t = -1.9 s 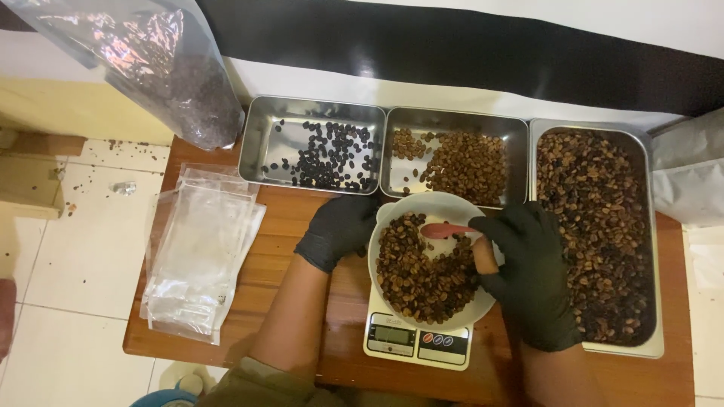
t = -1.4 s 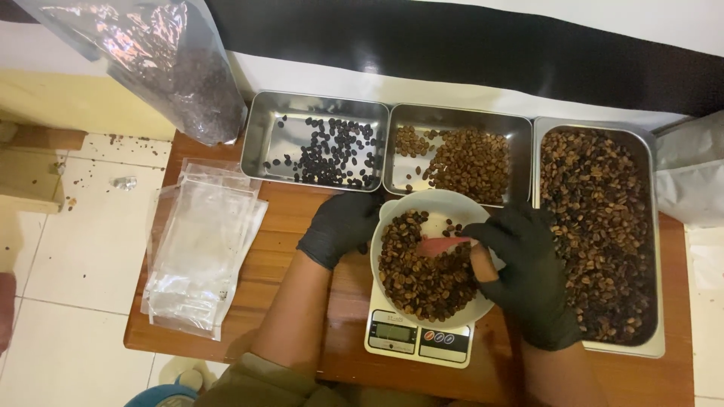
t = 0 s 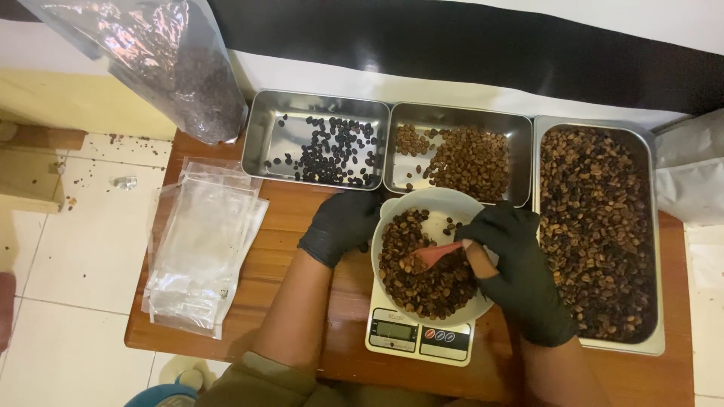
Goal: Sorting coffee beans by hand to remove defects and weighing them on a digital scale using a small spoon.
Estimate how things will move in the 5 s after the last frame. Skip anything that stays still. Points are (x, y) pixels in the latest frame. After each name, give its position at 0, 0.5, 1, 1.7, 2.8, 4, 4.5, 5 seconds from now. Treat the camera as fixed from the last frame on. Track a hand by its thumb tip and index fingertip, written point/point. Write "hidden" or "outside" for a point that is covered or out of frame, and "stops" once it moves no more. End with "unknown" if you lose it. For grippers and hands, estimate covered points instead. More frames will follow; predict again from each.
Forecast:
small red spoon: (438, 252) (454, 244) (528, 167) (452, 223) (450, 235) (448, 237) (448, 243) (441, 236)
left hand: (397, 212)/(389, 224) (403, 215)/(389, 219) (397, 210)/(404, 215) (398, 214)/(389, 220) (396, 213)/(388, 221) (398, 215)/(384, 222) (397, 213)/(385, 221) (402, 219)/(391, 213)
right hand: (454, 265)/(458, 226) (494, 228)/(486, 216) (561, 202)/(552, 181) (484, 234)/(481, 209) (464, 249)/(469, 217) (469, 233)/(466, 224) (467, 235)/(472, 216) (460, 238)/(461, 231)

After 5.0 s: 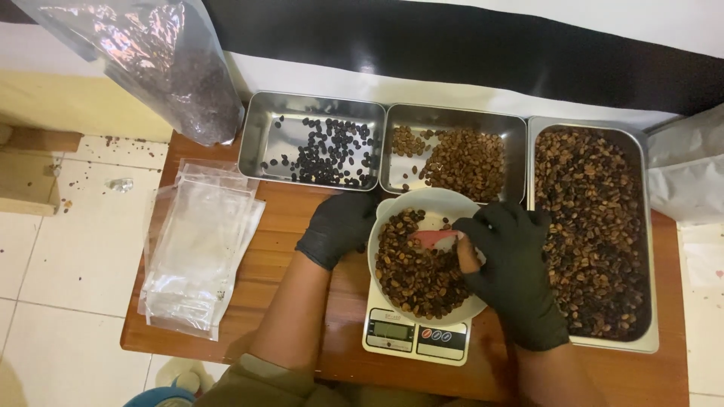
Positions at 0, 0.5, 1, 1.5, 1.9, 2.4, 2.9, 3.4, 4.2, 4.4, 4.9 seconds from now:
small red spoon: (436, 236) (421, 245) (417, 251) (431, 251) (433, 241) (427, 240) (423, 247) (417, 254) (418, 262) (416, 265) (425, 265)
left hand: (397, 219)/(386, 213) (401, 213)/(385, 228) (400, 219)/(387, 217) (397, 220)/(386, 215) (393, 215)/(382, 221) (391, 217)/(377, 231) (397, 216)/(386, 222) (396, 219)/(386, 215) (393, 214)/(382, 220) (394, 216)/(381, 226) (392, 216)/(383, 216)
right hand: (454, 238)/(456, 231) (439, 239)/(441, 243) (435, 243)/(437, 239) (447, 239)/(450, 232) (458, 230)/(457, 218) (462, 236)/(453, 231) (443, 244)/(448, 241) (439, 245)/(443, 244) (437, 255)/(435, 242) (433, 269)/(431, 248) (445, 260)/(446, 245)

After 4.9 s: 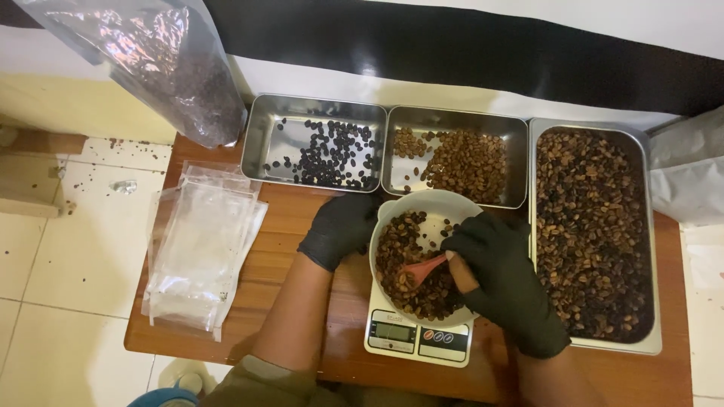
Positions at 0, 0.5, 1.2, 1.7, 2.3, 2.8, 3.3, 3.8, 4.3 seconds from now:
small red spoon: (427, 267) (491, 201) (464, 208) (432, 230) (454, 246) (446, 250) (451, 252) (513, 179) (486, 209)
left hand: (393, 218)/(384, 218) (388, 221)/(394, 210) (399, 217)/(385, 230) (396, 213)/(386, 217) (396, 215)/(385, 218) (399, 215)/(385, 226) (395, 217)/(383, 219) (397, 224)/(401, 210) (385, 232)/(389, 218)
right hand: (447, 261)/(448, 246) (528, 198)/(518, 213) (481, 233)/(493, 205) (455, 231)/(464, 216) (474, 245)/(475, 222) (478, 239)/(463, 237) (485, 241)/(474, 232) (555, 192)/(544, 216) (525, 211)/(524, 210)

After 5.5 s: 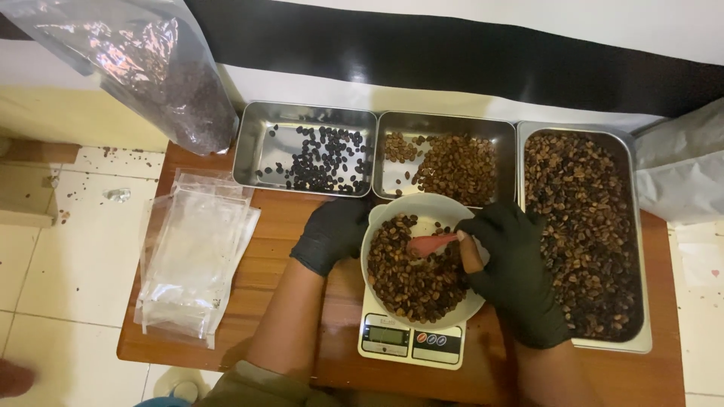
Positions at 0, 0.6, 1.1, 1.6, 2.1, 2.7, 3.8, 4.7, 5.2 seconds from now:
small red spoon: (433, 242) (418, 250) (405, 254) (420, 249) (420, 241) (427, 255) (421, 253) (426, 258) (423, 248)
left hand: (384, 225)/(376, 224) (383, 224)/(380, 229) (382, 223)/(382, 225) (379, 218)/(375, 230) (381, 225)/(369, 236) (387, 224)/(380, 225) (385, 221)/(371, 230) (385, 223)/(393, 210) (384, 223)/(374, 228)
right hand: (452, 239)/(458, 223) (449, 252)/(440, 239) (434, 254)/(437, 254) (448, 240)/(445, 241) (456, 237)/(448, 234) (455, 264)/(449, 251) (450, 257)/(451, 252) (450, 254)/(453, 255) (436, 247)/(446, 242)

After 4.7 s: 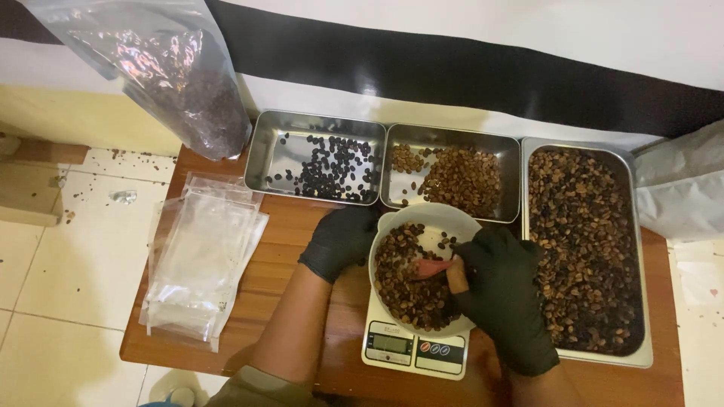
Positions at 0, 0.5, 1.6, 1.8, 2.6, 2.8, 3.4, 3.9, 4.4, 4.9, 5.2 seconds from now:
small red spoon: (433, 267) (430, 257) (424, 265) (424, 266) (411, 260) stops
left hand: (394, 231)/(401, 219) (394, 231)/(382, 236) (391, 227)/(392, 229) (383, 235)/(373, 242) (387, 231)/(377, 240) (389, 228)/(385, 234) (396, 230)/(389, 221) (395, 232)/(383, 228) (393, 229)/(385, 221) (394, 227)/(382, 236) (393, 227)/(382, 227)
right hand: (457, 263)/(459, 264) (444, 256)/(453, 251) (446, 263)/(447, 257) (447, 263)/(450, 260) (437, 262)/(434, 261) (440, 259)/(437, 261) (425, 254)/(429, 253) (416, 259)/(433, 258) (421, 253)/(441, 259) (411, 261)/(435, 261) (434, 260)/(430, 259)

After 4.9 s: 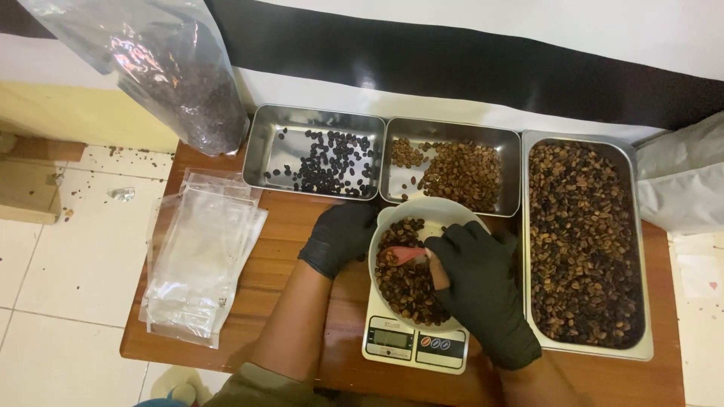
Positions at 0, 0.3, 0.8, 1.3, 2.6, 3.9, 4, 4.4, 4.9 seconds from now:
small red spoon: (408, 253) (406, 253) (403, 258) (405, 271) (430, 275) (443, 227) (438, 227) (421, 229) (447, 290)
left hand: (393, 222)/(380, 231) (391, 222)/(381, 222) (384, 227)/(372, 236) (390, 223)/(386, 222) (394, 228)/(385, 224) (396, 224)/(385, 236) (394, 223)/(383, 235) (393, 229)/(381, 236) (390, 219)/(398, 220)
right hand: (410, 256)/(435, 256) (434, 255)/(430, 254) (431, 261)/(424, 252) (429, 263)/(425, 262) (458, 256)/(457, 261) (488, 241)/(477, 228) (475, 245)/(465, 233) (449, 253)/(443, 250) (468, 272)/(473, 281)

